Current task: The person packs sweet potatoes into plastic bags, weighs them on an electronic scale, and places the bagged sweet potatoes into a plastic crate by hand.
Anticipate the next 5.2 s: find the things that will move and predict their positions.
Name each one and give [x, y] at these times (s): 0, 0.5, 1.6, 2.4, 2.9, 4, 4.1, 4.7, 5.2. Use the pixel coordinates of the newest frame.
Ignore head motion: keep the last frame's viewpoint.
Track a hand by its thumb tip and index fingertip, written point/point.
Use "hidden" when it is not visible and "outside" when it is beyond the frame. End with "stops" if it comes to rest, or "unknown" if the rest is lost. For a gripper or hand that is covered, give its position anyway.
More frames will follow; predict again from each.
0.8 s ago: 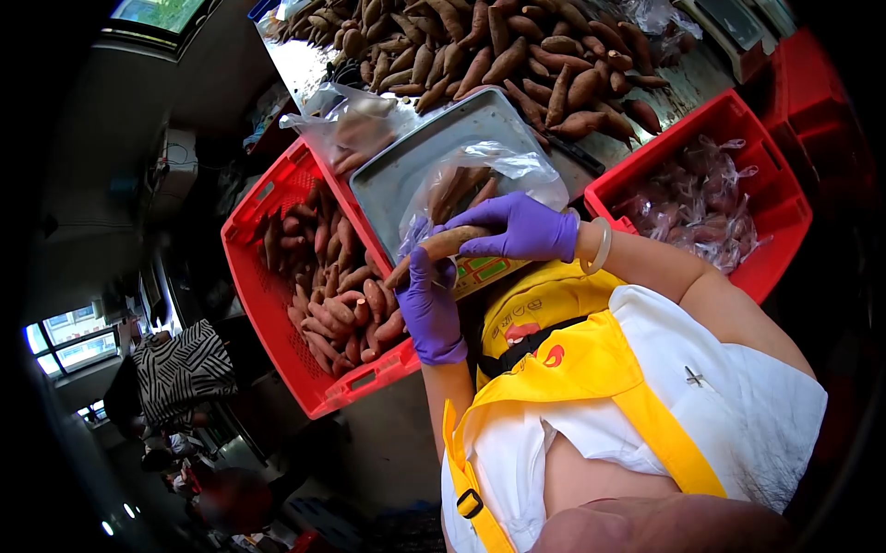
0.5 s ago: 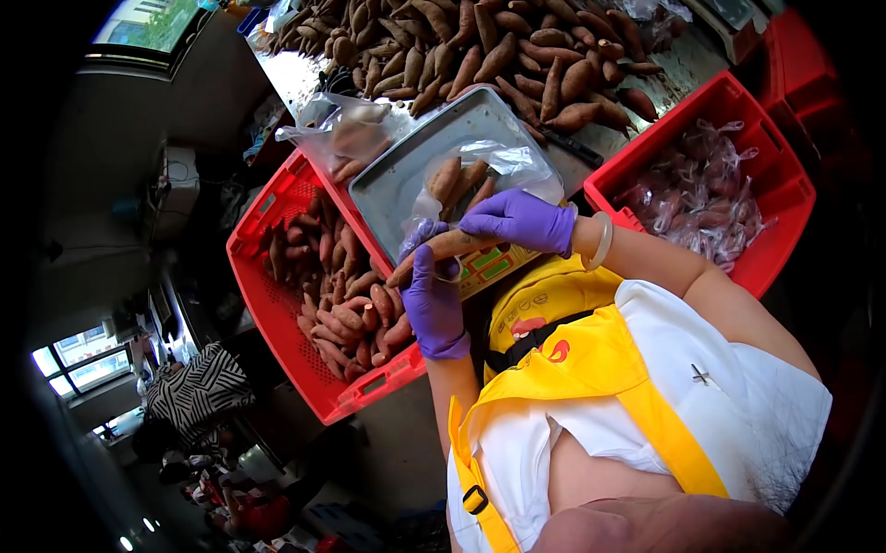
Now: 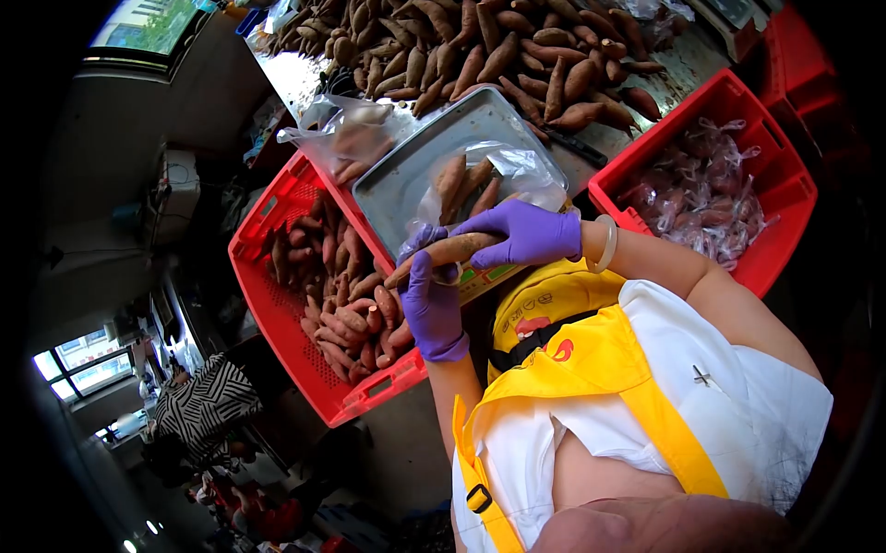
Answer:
long tan sweet potato: [446, 252] [448, 255] [460, 261] [466, 248] [544, 147] [403, 361] [402, 372] [388, 380] [381, 363]
left hand: [418, 258]/[424, 233] [424, 260]/[427, 235] [438, 262]/[438, 243] [436, 263]/[436, 239] [453, 258]/[447, 233] [404, 368]/[373, 359] [407, 378]/[379, 371] [398, 390]/[389, 393] [390, 378]/[378, 378]
right hand: [475, 264]/[459, 236] [470, 241]/[463, 247] [473, 245]/[473, 257] [499, 243]/[479, 248] [581, 166]/[546, 167] [408, 360]/[406, 349] [404, 372]/[404, 360] [389, 365]/[385, 356] [380, 352]/[382, 335]

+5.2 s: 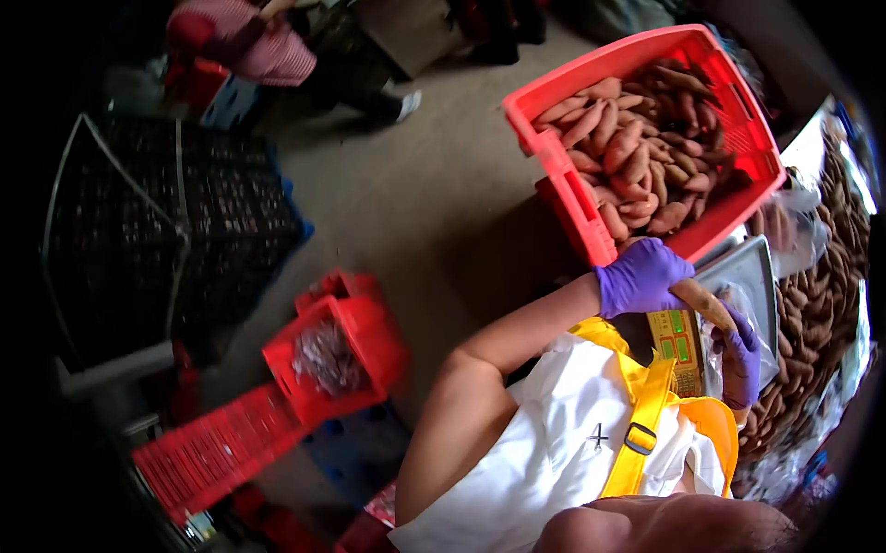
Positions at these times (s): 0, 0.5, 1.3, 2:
long tan sweet potato: [702, 301] [605, 214] [601, 203] [770, 245]
left hand: [682, 304]/[680, 284] [591, 228]/[578, 214] [584, 216]/[573, 207] [755, 256]/[752, 253]
right hand: [732, 332]/[721, 308] [694, 268]/[679, 254] [685, 252]/[670, 245] [743, 404]/[742, 384]

